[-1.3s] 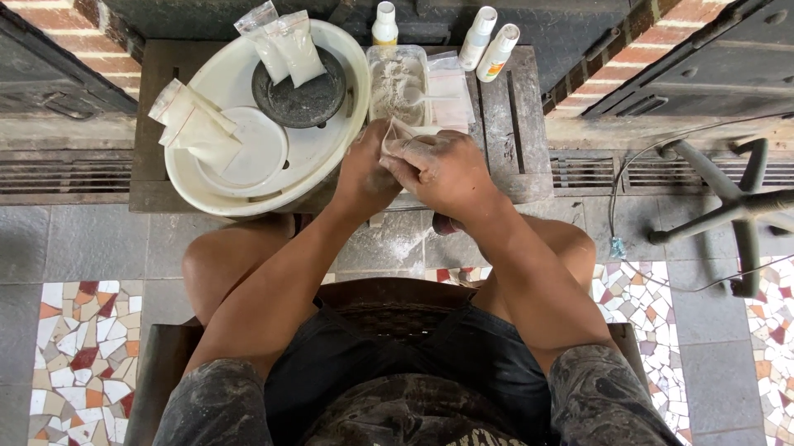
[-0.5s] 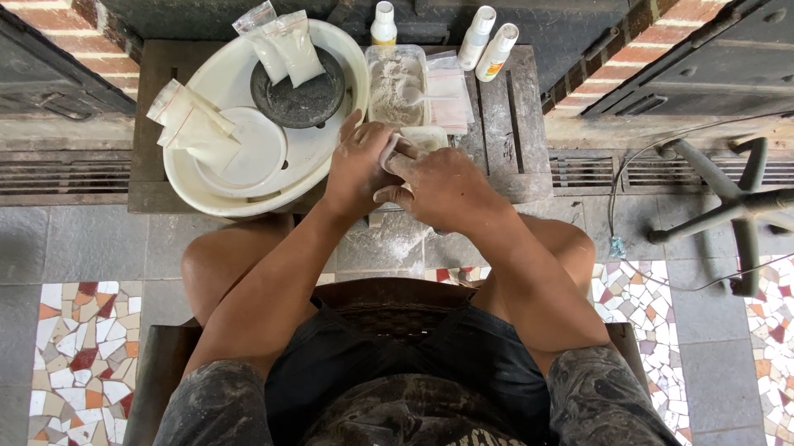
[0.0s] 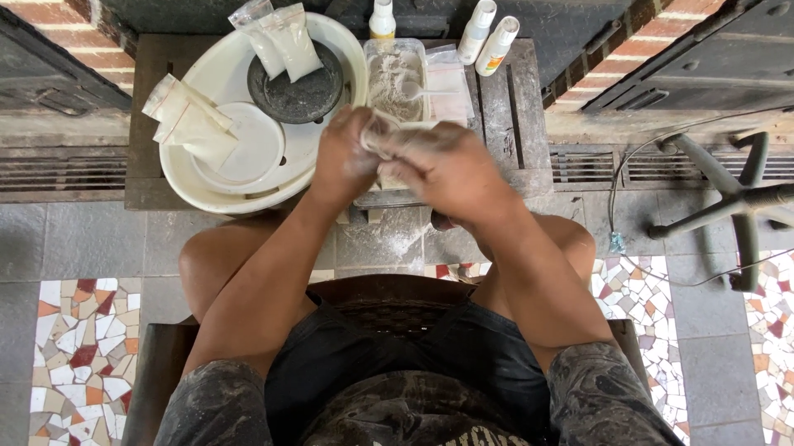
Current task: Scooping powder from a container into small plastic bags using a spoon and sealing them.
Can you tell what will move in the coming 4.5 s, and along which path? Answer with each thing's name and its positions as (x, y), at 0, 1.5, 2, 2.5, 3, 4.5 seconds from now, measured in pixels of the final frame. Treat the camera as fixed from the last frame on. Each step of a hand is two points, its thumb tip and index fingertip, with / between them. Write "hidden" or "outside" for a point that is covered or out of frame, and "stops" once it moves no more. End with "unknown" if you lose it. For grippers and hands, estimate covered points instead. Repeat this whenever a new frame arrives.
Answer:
small clear zip bag: (377, 134) (303, 71) (314, 72) (312, 74) (315, 76) (324, 84)
white plastic spoon: (429, 93) (428, 72) (411, 88) (403, 89) (420, 80) (431, 79)
left hand: (406, 141)/(384, 129) (340, 70)/(318, 76) (350, 74)/(329, 76) (347, 76)/(325, 79) (348, 77)/(328, 82) (355, 86)/(332, 86)
right hand: (396, 157)/(384, 150) (442, 69)/(433, 65) (423, 79)/(419, 79) (419, 81)/(417, 82) (432, 75)/(424, 77) (439, 73)/(436, 76)

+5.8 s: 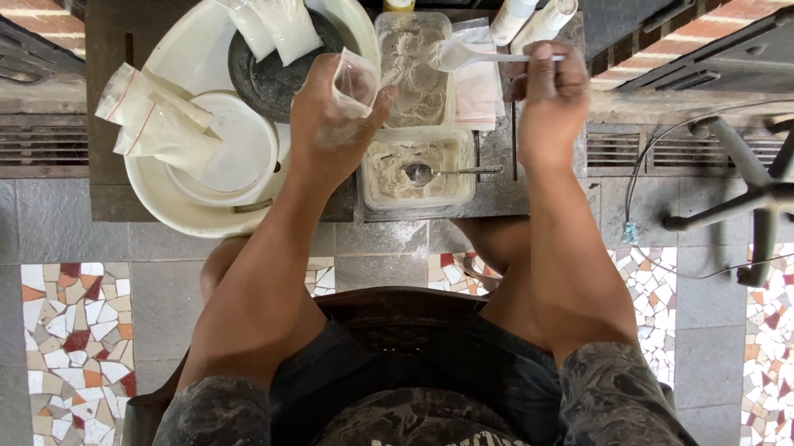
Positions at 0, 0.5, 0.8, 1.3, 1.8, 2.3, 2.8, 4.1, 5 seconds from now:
small clear zip bag: (355, 84) (371, 98) (375, 106) (376, 124) (324, 98) (334, 102) (326, 94) (339, 80) (376, 95)
white plastic spoon: (490, 57) (486, 86) (459, 111) (406, 157) (477, 58) (456, 73) (451, 66) (474, 59) (395, 125)
left hand: (395, 93)/(357, 82) (398, 110)/(366, 99) (399, 129)/(370, 91) (399, 141)/(372, 116) (367, 108)/(325, 95) (374, 106)/(334, 91) (363, 100)/(325, 91) (373, 90)/(345, 82) (390, 117)/(365, 72)
right hand: (542, 49)/(529, 57) (575, 74)/(552, 81) (532, 97)/(514, 110) (480, 172)/(445, 168) (534, 54)/(520, 60) (482, 71)/(475, 71) (465, 65)/(462, 63) (515, 52)/(505, 55) (450, 126)/(420, 129)

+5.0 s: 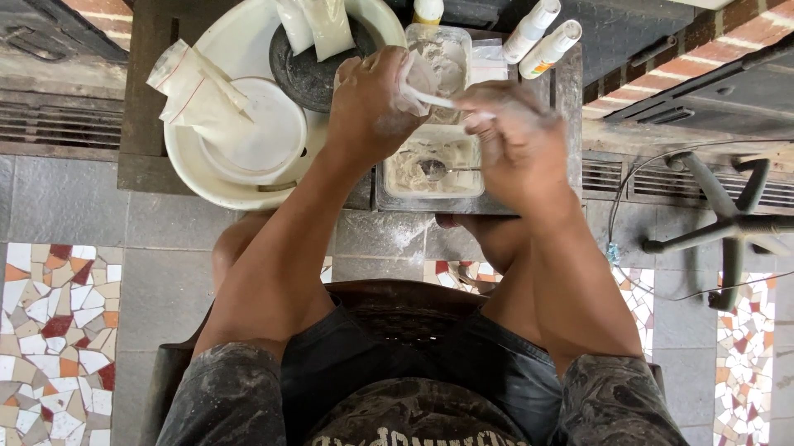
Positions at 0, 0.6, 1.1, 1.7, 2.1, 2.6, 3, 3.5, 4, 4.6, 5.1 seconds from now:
small clear zip bag: (414, 84) (372, 50) (375, 58) (381, 59) (397, 64) (398, 74) (395, 81) stops
white plastic spoon: (440, 102) (477, 50) (473, 51) (450, 58) (460, 70) (470, 88) (469, 91) (468, 90) (475, 90) (469, 92) (468, 89)
left hand: (426, 104)/(406, 64) (403, 66)/(376, 57) (403, 69)/(373, 56) (412, 70)/(386, 62) (423, 78)/(397, 64) (431, 85)/(398, 67) (429, 87)/(395, 78) stops
right hand: (488, 107)/(464, 105) (494, 65)/(486, 58) (484, 66)/(475, 58) (461, 68)/(455, 65) (469, 80)/(467, 76) (479, 89)/(477, 87) stops

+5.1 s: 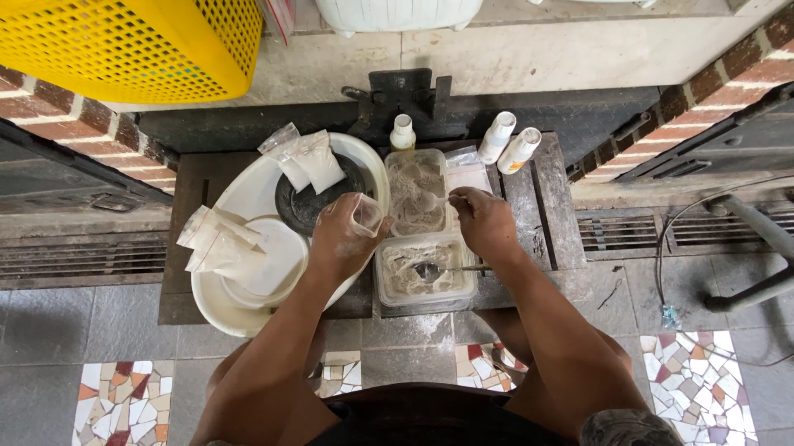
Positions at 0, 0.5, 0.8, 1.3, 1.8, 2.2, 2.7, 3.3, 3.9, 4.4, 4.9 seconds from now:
small clear zip bag: (366, 216) (365, 213) (364, 211) (370, 213) (367, 212) (366, 216) (365, 214) (371, 216) (367, 213) (369, 212) (405, 205)
white plastic spoon: (444, 199) (453, 188) (463, 181) (439, 195) (439, 193) (451, 186) (453, 184) (428, 200) (443, 194) hidden hidden
left hand: (396, 217)/(366, 208) (392, 212)/(363, 208) (389, 213)/(358, 207) (386, 218)/(363, 207) (390, 218)/(363, 208) (391, 221)/(364, 210) (389, 222)/(365, 210) (387, 223)/(365, 207) (390, 223)/(362, 200) (400, 212)/(375, 210) (414, 232)/(395, 193)
right hand: (454, 197)/(452, 194) (476, 184)/(466, 184) (495, 171)/(483, 175) (482, 182)/(467, 190) (473, 193)/(462, 198) (469, 186)/(465, 184) (478, 181)/(468, 180) (467, 189)/(455, 198) (466, 197)/(457, 198) (401, 260)/(403, 213) (420, 225)/(417, 234)

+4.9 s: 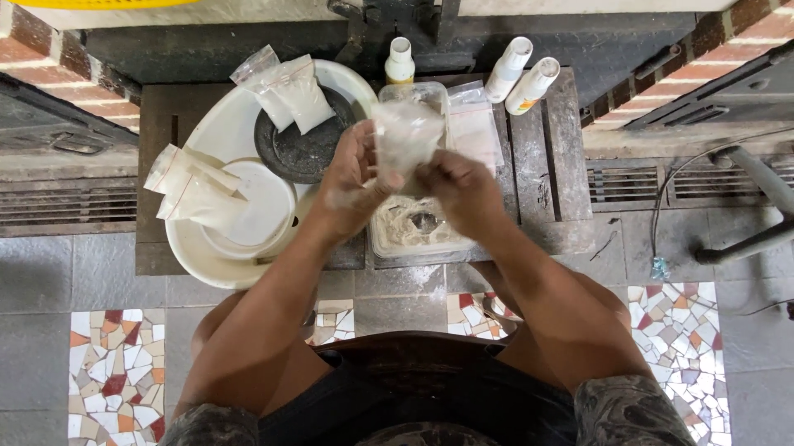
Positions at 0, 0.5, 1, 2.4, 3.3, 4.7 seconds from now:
left hand: (416, 177)/(393, 131) (403, 171)/(401, 164) (406, 171)/(401, 165) (395, 164)/(397, 161) (391, 158)/(394, 163) (358, 149)/(382, 148)
right hand: (421, 171)/(416, 181) (417, 171)/(420, 167) (420, 160)/(426, 164) (419, 168)/(427, 168) (424, 163)/(436, 143) (437, 153)/(443, 142)

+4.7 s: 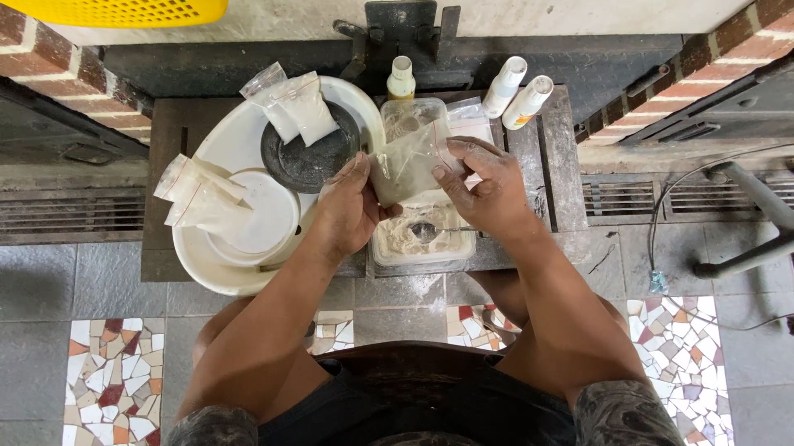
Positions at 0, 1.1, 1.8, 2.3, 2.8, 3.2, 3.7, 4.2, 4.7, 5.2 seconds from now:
small clear zip bag: (412, 164) (374, 167) (375, 165) (374, 160) (374, 153) (380, 155) (372, 146) (366, 143) (371, 146) (370, 149)
white plastic spoon: hidden (439, 161) (442, 147) (467, 125) (477, 125) (463, 135) (483, 114) (448, 142) (448, 138) (476, 118)
left hand: (361, 160)/(384, 159) (331, 144)/(357, 151) (329, 140)/(358, 147) (327, 139)/(358, 145) (322, 142)/(352, 147) (325, 146)/(355, 149) (315, 141)/(346, 139) (306, 135)/(341, 133) (310, 139)/(343, 137) (314, 139)/(343, 139)
right hand: (437, 164)/(442, 153) (469, 174)/(469, 161) (459, 146)/(451, 144) (513, 115)/(495, 120) (547, 109)/(522, 120) (509, 125)/(489, 137) (545, 116)/(522, 121) (470, 142)/(460, 137) (468, 138)/(460, 136) (523, 110)/(504, 113)

